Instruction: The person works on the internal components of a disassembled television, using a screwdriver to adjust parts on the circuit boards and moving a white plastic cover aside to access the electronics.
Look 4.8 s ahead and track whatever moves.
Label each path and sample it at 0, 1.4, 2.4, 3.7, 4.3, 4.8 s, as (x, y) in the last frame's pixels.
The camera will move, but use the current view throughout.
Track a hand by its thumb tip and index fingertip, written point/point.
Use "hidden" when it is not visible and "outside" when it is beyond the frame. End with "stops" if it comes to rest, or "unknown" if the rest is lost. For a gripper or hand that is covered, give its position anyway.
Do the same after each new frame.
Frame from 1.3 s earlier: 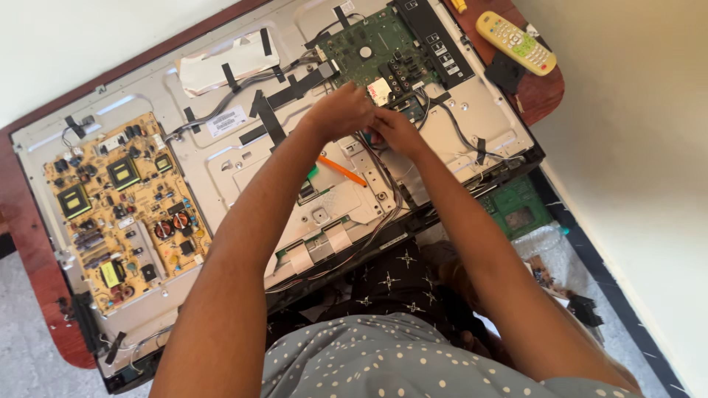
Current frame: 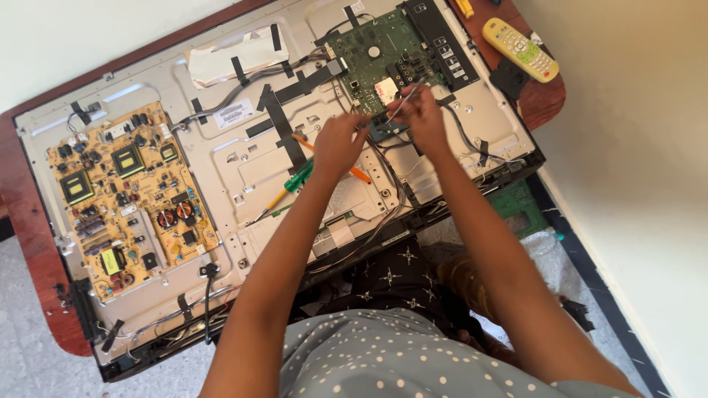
green-handled screwdriver: (285, 191) (312, 166) (396, 118) stops
metal tweezers: (403, 104) (310, 174) stops
left hand: (367, 130)/(364, 121) (308, 182)/(296, 162) (307, 209)/(293, 192) unknown
right hand: (404, 103)/(404, 92) (325, 141)/(325, 136) (392, 107)/(406, 93) (414, 121)/(400, 109) (408, 110)/(414, 106) (413, 114)/(400, 114)

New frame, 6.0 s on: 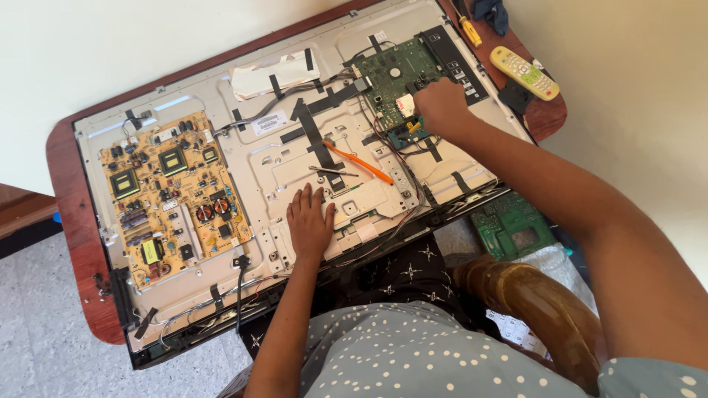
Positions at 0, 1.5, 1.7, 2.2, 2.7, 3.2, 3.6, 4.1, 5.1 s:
green-handled screwdriver: (418, 125) (444, 38) (356, 110) (279, 180) (295, 185) (296, 187) (296, 188) (296, 190) (294, 194)
orange toothbrush: (360, 163) (360, 163) (360, 163) (363, 161) (438, 79) (427, 69) (398, 71) (402, 103) (389, 96)
left hand: (331, 205)/(319, 190) (331, 203)/(319, 188) (318, 187)/(317, 173) (286, 194)/(276, 185) (291, 197)/(291, 182) (298, 195)/(293, 184) stops
right hand: (428, 116)/(423, 113) (473, 40)/(466, 44) (374, 130)/(366, 120) (366, 153)/(370, 139) (445, 96)/(445, 88) (426, 89)/(421, 70) (406, 92)/(394, 76) (415, 120)/(401, 103) (405, 113)/(395, 97)

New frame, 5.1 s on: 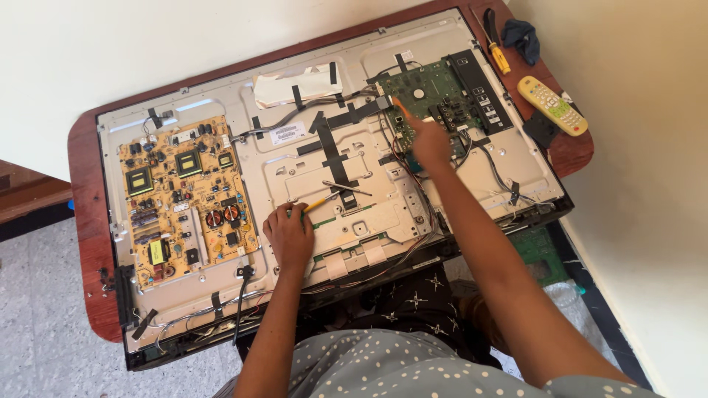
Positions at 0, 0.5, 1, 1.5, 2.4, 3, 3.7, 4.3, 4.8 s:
orange toothbrush: (408, 117) (414, 126) (435, 157) (436, 155) (448, 138) (457, 129) (482, 149) (466, 126) (466, 124)
right hand: (423, 135)/(414, 118) (426, 143)/(412, 127) (448, 171)/(435, 156) (449, 174)/(437, 156) (452, 158)/(443, 141) (468, 144)/(458, 130) (495, 157)/(483, 141) (480, 146)/(468, 129) (476, 138)/(468, 123)

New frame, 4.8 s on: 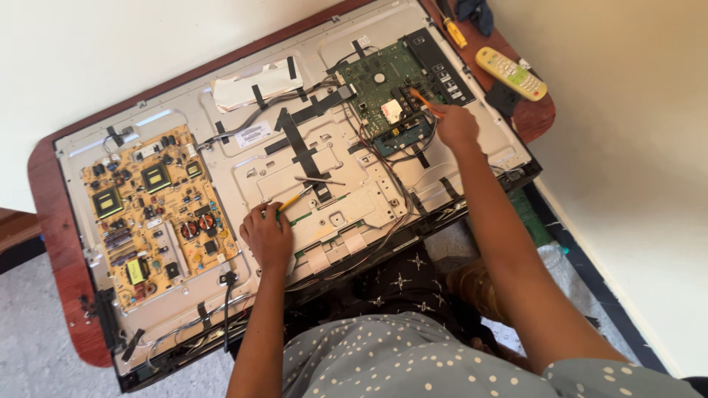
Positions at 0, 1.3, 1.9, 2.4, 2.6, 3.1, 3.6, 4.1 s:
orange toothbrush: (431, 107) (420, 67) (406, 61) (392, 80) (383, 75) (410, 44) (414, 32) (418, 45)
right hand: (443, 120)/(434, 106) (434, 81)/(423, 65) (418, 70)/(408, 57) (406, 91)/(392, 77) (396, 81)/(383, 72) (405, 48)/(405, 45) (416, 37)/(411, 30) (427, 42)/(426, 34)

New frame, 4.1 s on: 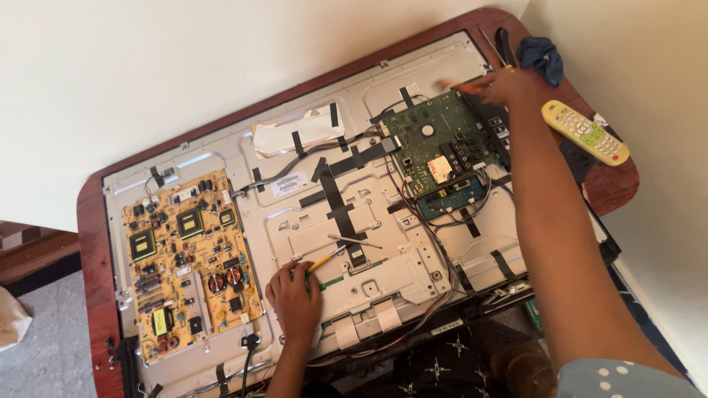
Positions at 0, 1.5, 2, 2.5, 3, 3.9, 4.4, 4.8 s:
orange toothbrush: (469, 88) (410, 70) (398, 70) (440, 63) (390, 136) (265, 137) (265, 122) (325, 161)
white plastic cover sheet: (298, 130) (298, 130) (298, 130) (298, 130) (298, 130) (292, 135) (261, 151) (306, 226)
right hand: (480, 86)/(479, 78) (430, 87)/(413, 72) (417, 92)/(395, 74) (450, 79)/(446, 67) (399, 143)/(394, 137) (293, 149)/(292, 144) (290, 138)/(292, 136) (327, 206)/(328, 195)

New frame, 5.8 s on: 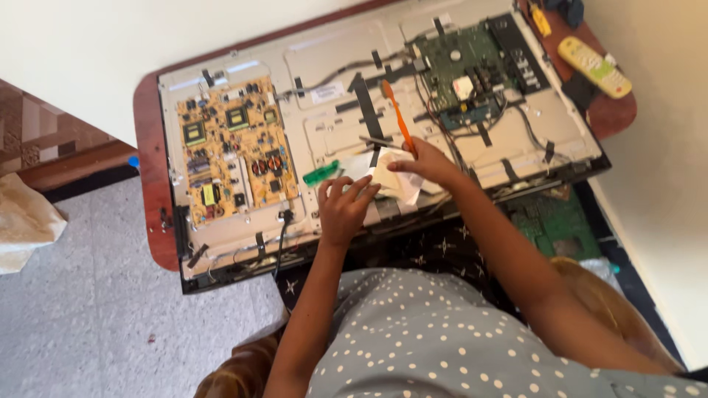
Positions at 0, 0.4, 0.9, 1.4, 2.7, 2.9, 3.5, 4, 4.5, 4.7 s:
orange toothbrush: (400, 122) (379, 142) (412, 134) (412, 133) (379, 192) (437, 169) (388, 183) (445, 143) (421, 150) (411, 154)
white plastic cover sheet: (382, 177) (390, 197) (386, 198) (387, 185) (381, 171) stops
left hand: (370, 190)/(374, 183) (371, 189)/(367, 175) (368, 186)/(361, 182) (378, 206)/(368, 177) (360, 193)/(337, 170) stops
right hand: (390, 168)/(402, 153) (397, 195)/(401, 174) (404, 176)/(417, 165) (413, 166)/(430, 156) (411, 217)/(391, 201) (448, 193)/(439, 180) (419, 204)/(402, 191) (441, 170)/(448, 166) (427, 167)/(435, 163) (419, 178)/(427, 168)

